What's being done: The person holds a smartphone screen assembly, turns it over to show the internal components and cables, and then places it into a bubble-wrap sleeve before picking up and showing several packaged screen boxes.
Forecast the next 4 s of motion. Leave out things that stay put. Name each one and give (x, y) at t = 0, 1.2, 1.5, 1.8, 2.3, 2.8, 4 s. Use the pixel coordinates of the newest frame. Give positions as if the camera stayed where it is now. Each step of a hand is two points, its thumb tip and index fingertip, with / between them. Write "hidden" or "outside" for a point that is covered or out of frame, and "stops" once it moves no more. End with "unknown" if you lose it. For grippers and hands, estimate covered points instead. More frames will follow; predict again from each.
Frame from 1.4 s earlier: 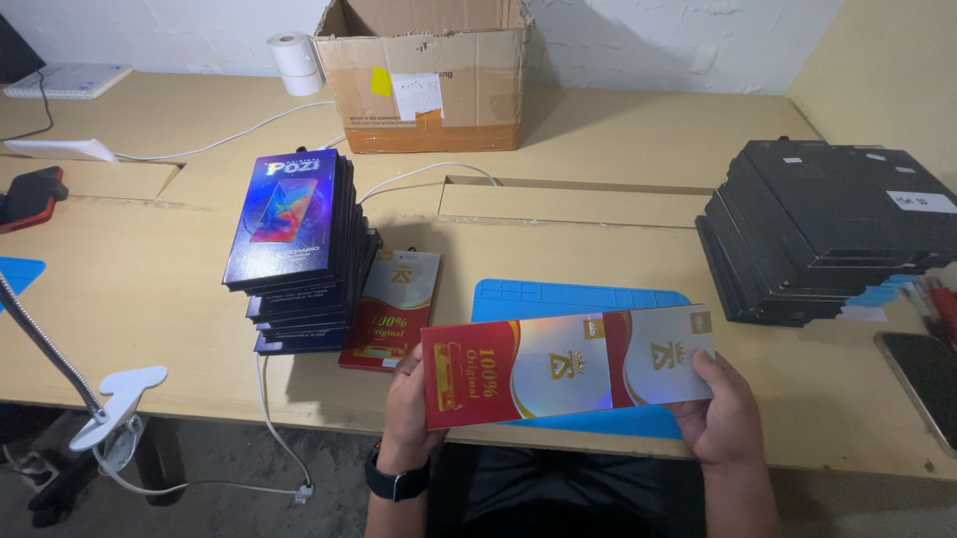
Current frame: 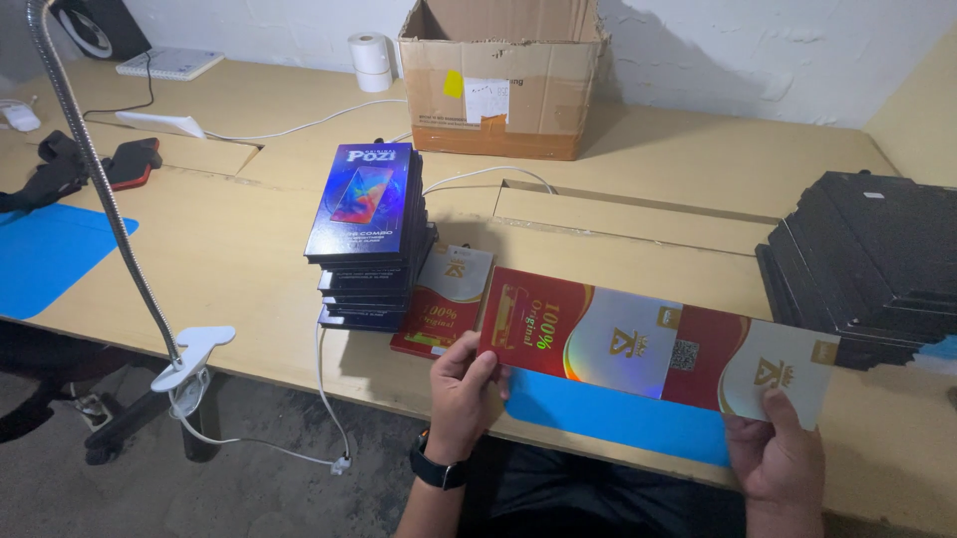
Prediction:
red and white box sleeve: (580, 335) (527, 335) (509, 292) (544, 328) (519, 309) (517, 307) (512, 306)
red and white screen box: (740, 366) (756, 366) (762, 361) (756, 365) (745, 368) stops
left hand: (492, 354)/(505, 341) (469, 339)/(467, 316) (503, 352)/(487, 322) (569, 409)/(554, 356) (570, 384)/(534, 370) (545, 359)/(526, 352) (594, 411)/(585, 387)
right hand: (770, 390)/(794, 350) (796, 395)/(812, 353) (801, 395)/(822, 361) (795, 399)/(818, 358) (785, 396)/(811, 360) stops

